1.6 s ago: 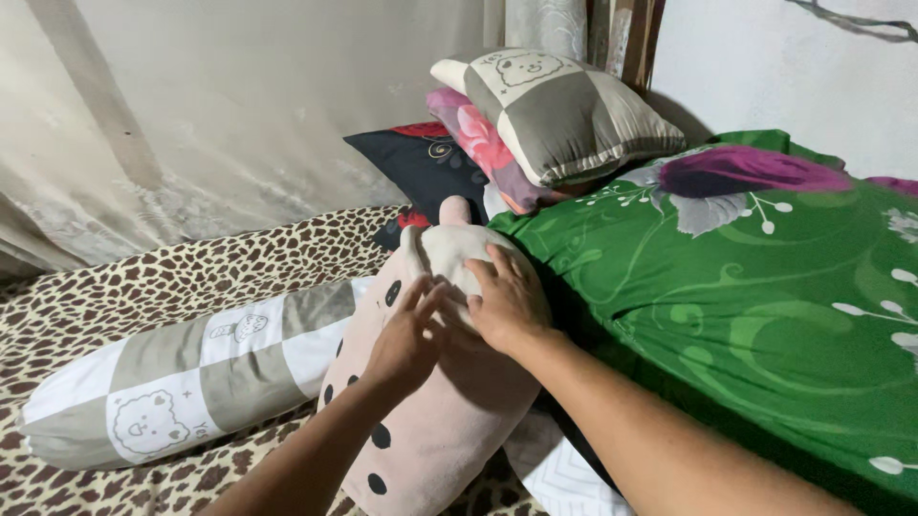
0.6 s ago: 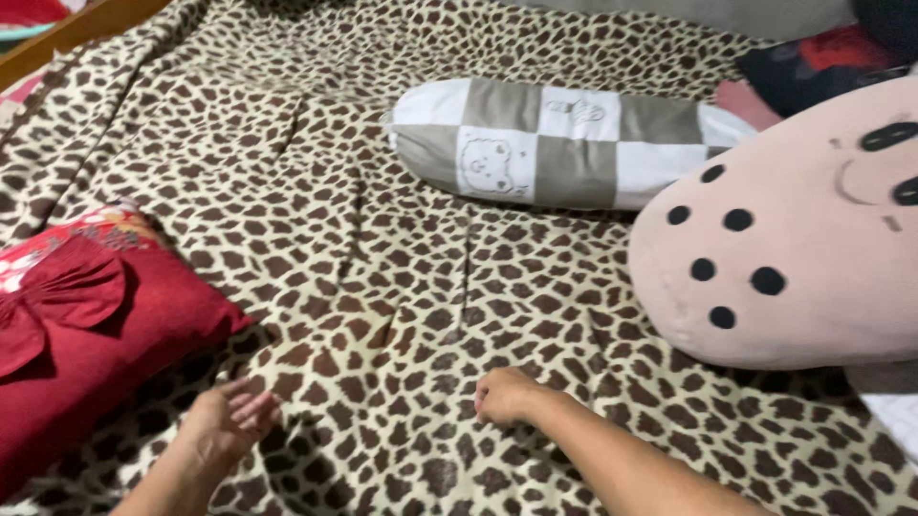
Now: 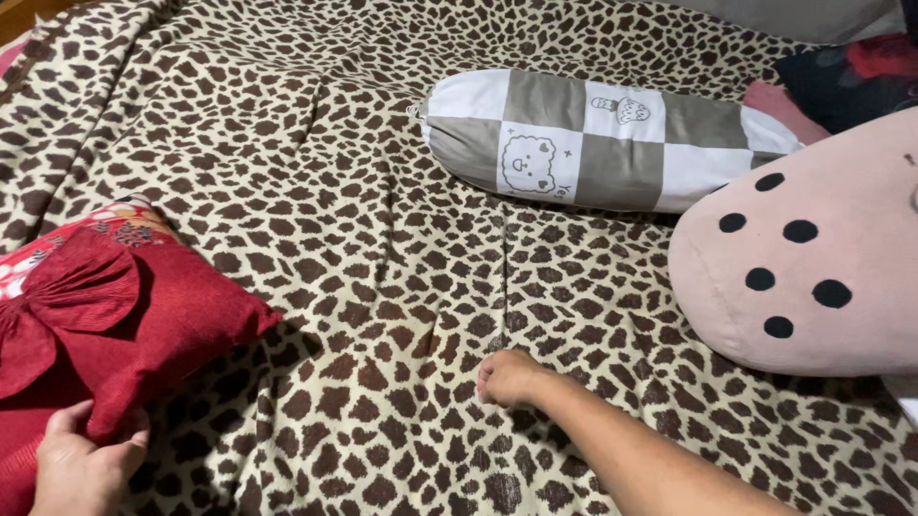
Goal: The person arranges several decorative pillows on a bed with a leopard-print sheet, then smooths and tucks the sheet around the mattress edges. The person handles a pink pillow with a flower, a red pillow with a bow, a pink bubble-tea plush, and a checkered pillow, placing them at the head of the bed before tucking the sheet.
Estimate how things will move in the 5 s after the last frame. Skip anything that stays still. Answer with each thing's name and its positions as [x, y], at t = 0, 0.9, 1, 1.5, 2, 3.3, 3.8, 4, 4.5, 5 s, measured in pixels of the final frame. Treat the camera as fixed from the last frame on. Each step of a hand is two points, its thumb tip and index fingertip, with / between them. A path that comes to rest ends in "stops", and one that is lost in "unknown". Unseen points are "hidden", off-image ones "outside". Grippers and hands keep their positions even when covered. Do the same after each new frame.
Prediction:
red floral pillow with a bow: [108, 330] [473, 345] [491, 341] [486, 343] [486, 342] [499, 340] [514, 342] [500, 357] [508, 346] [482, 368]
left hand: [136, 425]/[104, 407] [380, 338]/[395, 353] [385, 332]/[402, 348] [491, 311]/[478, 276] [499, 350]/[486, 302] [503, 316]/[506, 268] [508, 280]/[501, 254] [441, 317]/[412, 293] [411, 314]/[414, 343] [411, 242]/[373, 206]
right hand: [484, 400]/[483, 399] [611, 386]/[640, 397] [622, 359]/[650, 363] [590, 337]/[612, 329] [583, 380]/[590, 353] [562, 300]/[582, 285] [486, 351]/[501, 297] [501, 363]/[516, 314] [596, 343]/[587, 365] [632, 237]/[639, 241]

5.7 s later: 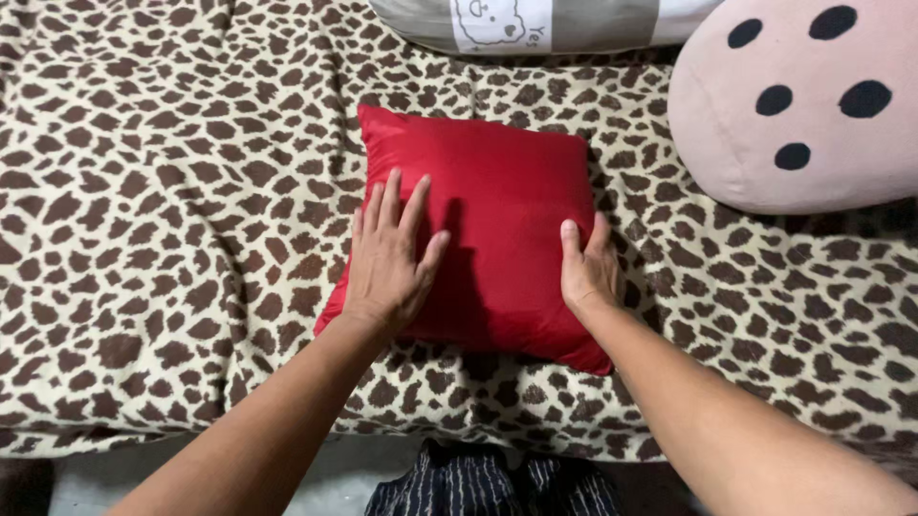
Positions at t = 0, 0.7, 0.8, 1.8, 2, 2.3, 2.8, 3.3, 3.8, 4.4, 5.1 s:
red floral pillow with a bow: [470, 236] [474, 223] [475, 224] [487, 235] [490, 241] [496, 235] [503, 110] [510, 118] [510, 109] [495, 154] [511, 183]
left hand: [452, 233]/[430, 172] [485, 243]/[475, 194] [483, 245]/[474, 193] [545, 127]/[536, 88] [485, 160]/[460, 133] [398, 172]/[403, 198] [382, 75]/[346, 62] [386, 100]/[373, 95] outside [358, 79]/[312, 49] [633, 71]/outside
right hand: [566, 222]/[597, 211] [503, 189]/[531, 133] [480, 215]/[492, 158] [536, 123]/[564, 108] [534, 154]/[578, 135] [588, 129]/[591, 157] [714, 28]/[680, 23] [562, 44]/outside outside [557, 179]/[590, 59] [587, 110]/[599, 46]

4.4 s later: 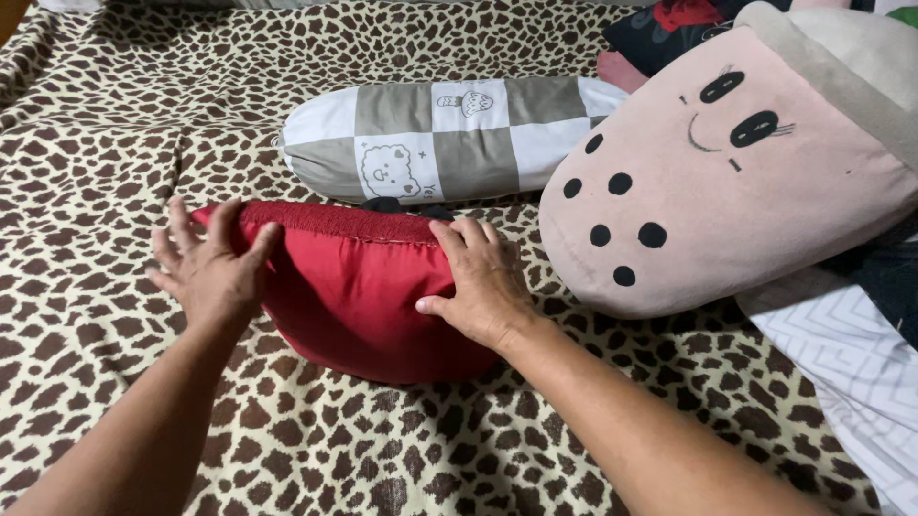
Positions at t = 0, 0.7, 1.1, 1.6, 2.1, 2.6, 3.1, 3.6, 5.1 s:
red floral pillow with a bow: [376, 290] [378, 313] [394, 302] [392, 297] [389, 316] [417, 370] [447, 316] [502, 234] [486, 297]
left hand: [267, 234]/[235, 213] [456, 235]/[455, 177] [281, 205]/[244, 186] [295, 227]/[264, 213] [282, 249]/[269, 265] [278, 317]/[302, 359] [312, 378]/[356, 335] [462, 279]/[450, 245] [396, 300]/[425, 340]
right hand: [420, 309]/[436, 225] [437, 259]/[444, 215] [462, 251]/[477, 232] [469, 263]/[482, 240] [429, 350]/[438, 248] [486, 311]/[501, 336] [488, 290]/[518, 257] [527, 261]/[553, 174] [522, 196]/[533, 188]

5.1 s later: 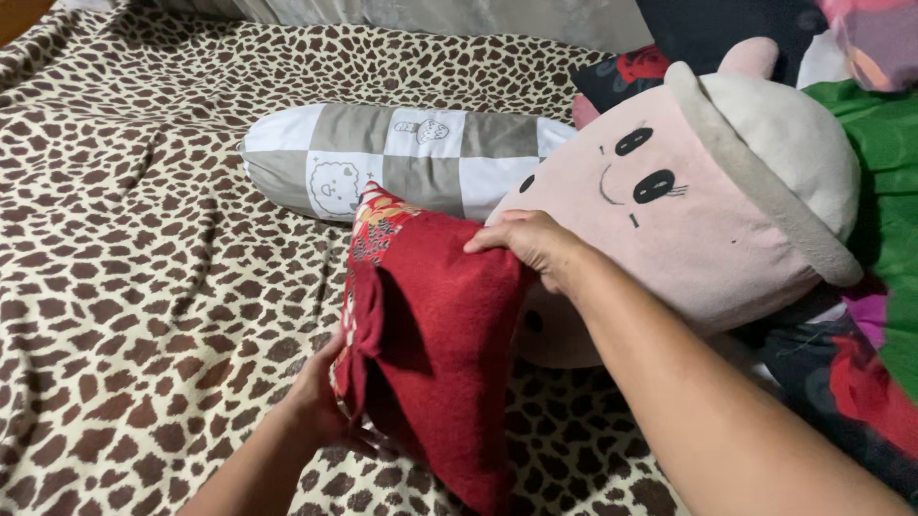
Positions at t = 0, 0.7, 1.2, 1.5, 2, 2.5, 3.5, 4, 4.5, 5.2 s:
red floral pillow with a bow: [430, 337] [396, 276] [396, 264] [426, 263] [419, 273] [414, 376] stops
leopard-print bed sheet: [229, 272] [229, 272] [229, 272] [229, 272] [229, 272] [229, 272] [229, 272] [291, 400] [333, 452] [390, 460]
left hand: [340, 327]/[370, 371] [419, 318]/[420, 295] [374, 334]/[396, 345] [392, 343]/[412, 367] [358, 364]/[368, 362] [260, 468]/[284, 412] outside/[272, 508] outside outside outside/[354, 501]
right hand: [465, 242]/[483, 235] [489, 315]/[513, 266] [455, 317]/[466, 306] [482, 322]/[499, 313] [491, 310]/[508, 260] [304, 458]/[335, 418] outside outside outside outside

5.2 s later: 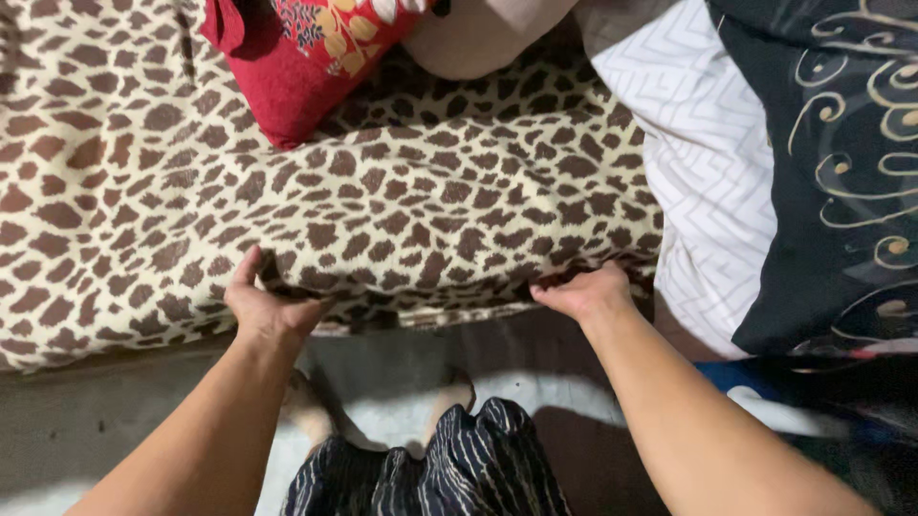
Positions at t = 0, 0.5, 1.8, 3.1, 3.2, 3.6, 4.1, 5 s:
leopard-print bed sheet: [316, 201] [309, 205] [316, 223] [318, 209] [319, 205] [310, 217] [275, 198] [260, 170]
left hand: [254, 248]/[285, 230] [245, 243]/[274, 225] [340, 316]/[341, 318] [371, 362]/[389, 319] [371, 367]/[389, 319] [387, 370]/[383, 352] [394, 363]/[392, 346] [372, 327]/[372, 323]
right hand: [602, 249]/[557, 245] [614, 252]/[577, 237] [512, 330]/[529, 306] [455, 345]/[463, 304] [460, 350]/[468, 304] [466, 359]/[472, 325] [480, 347]/[489, 330] [548, 311]/[529, 279]

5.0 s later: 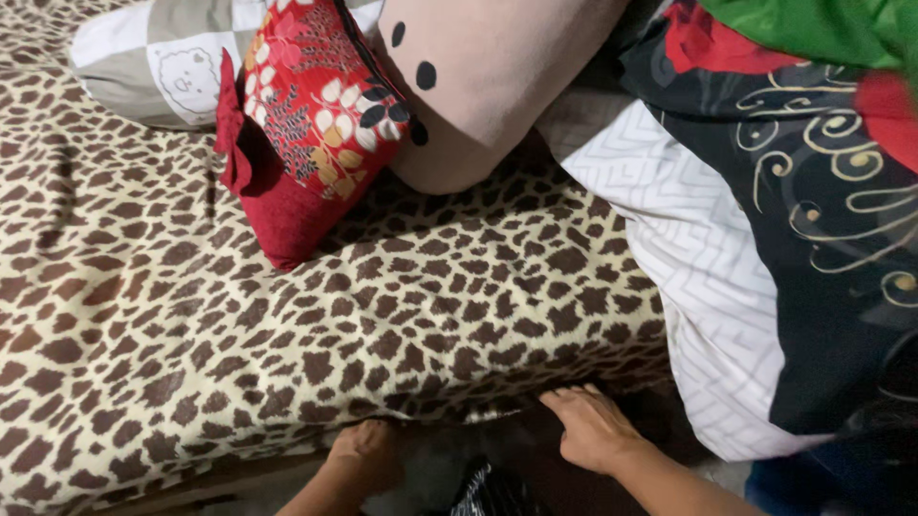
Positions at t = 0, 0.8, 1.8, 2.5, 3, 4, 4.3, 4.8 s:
leopard-print bed sheet: [287, 315] [275, 345] [130, 254] [130, 254] outside outside outside outside
left hand: [391, 462]/[391, 457] [386, 477]/[379, 473] outside outside outside outside outside outside
right hand: [567, 427]/[543, 395] [580, 463]/[588, 441] [243, 429]/[234, 385] [18, 444]/[40, 432] outside outside outside outside

